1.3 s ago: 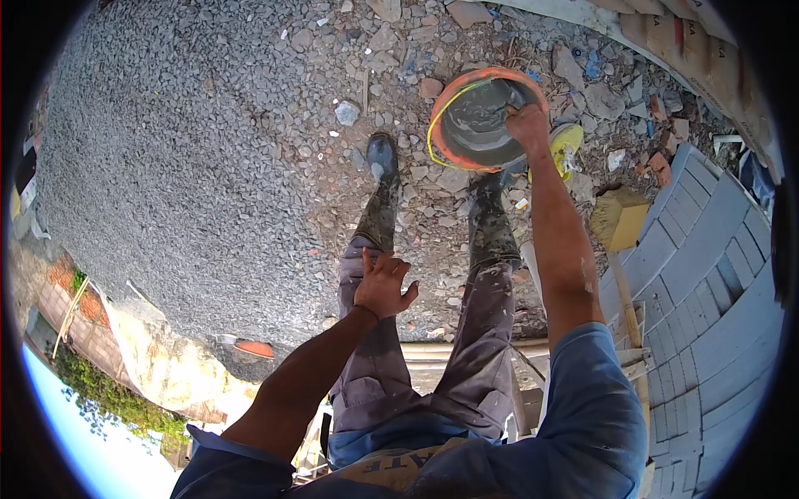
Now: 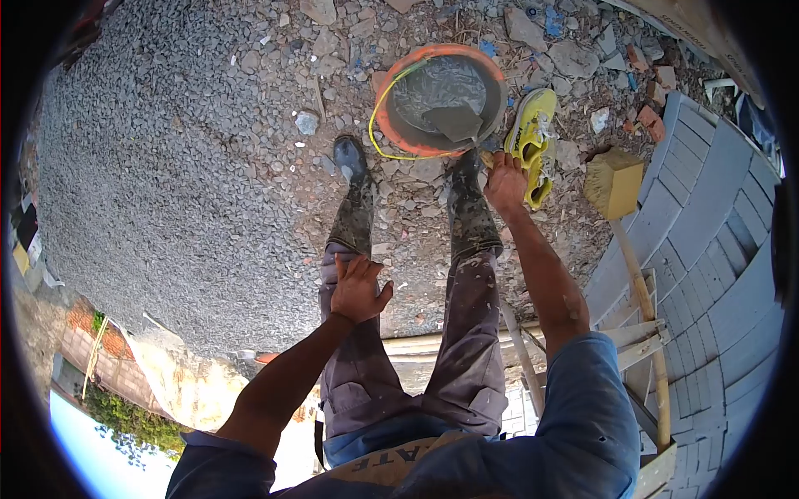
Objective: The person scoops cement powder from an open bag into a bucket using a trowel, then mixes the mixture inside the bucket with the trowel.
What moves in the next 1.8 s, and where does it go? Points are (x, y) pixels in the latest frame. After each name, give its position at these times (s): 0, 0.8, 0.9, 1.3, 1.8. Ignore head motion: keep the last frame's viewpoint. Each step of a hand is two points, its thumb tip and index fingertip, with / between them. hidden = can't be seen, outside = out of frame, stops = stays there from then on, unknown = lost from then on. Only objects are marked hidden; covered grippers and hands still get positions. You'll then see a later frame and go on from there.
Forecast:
metal trowel with wooden handle: (459, 128) (497, 166) (503, 169) (482, 137) (503, 157)
right hand: (490, 171)/(497, 157) (523, 209)/(525, 191) (526, 216)/(529, 198) (507, 178)/(501, 187) (525, 196)/(533, 201)

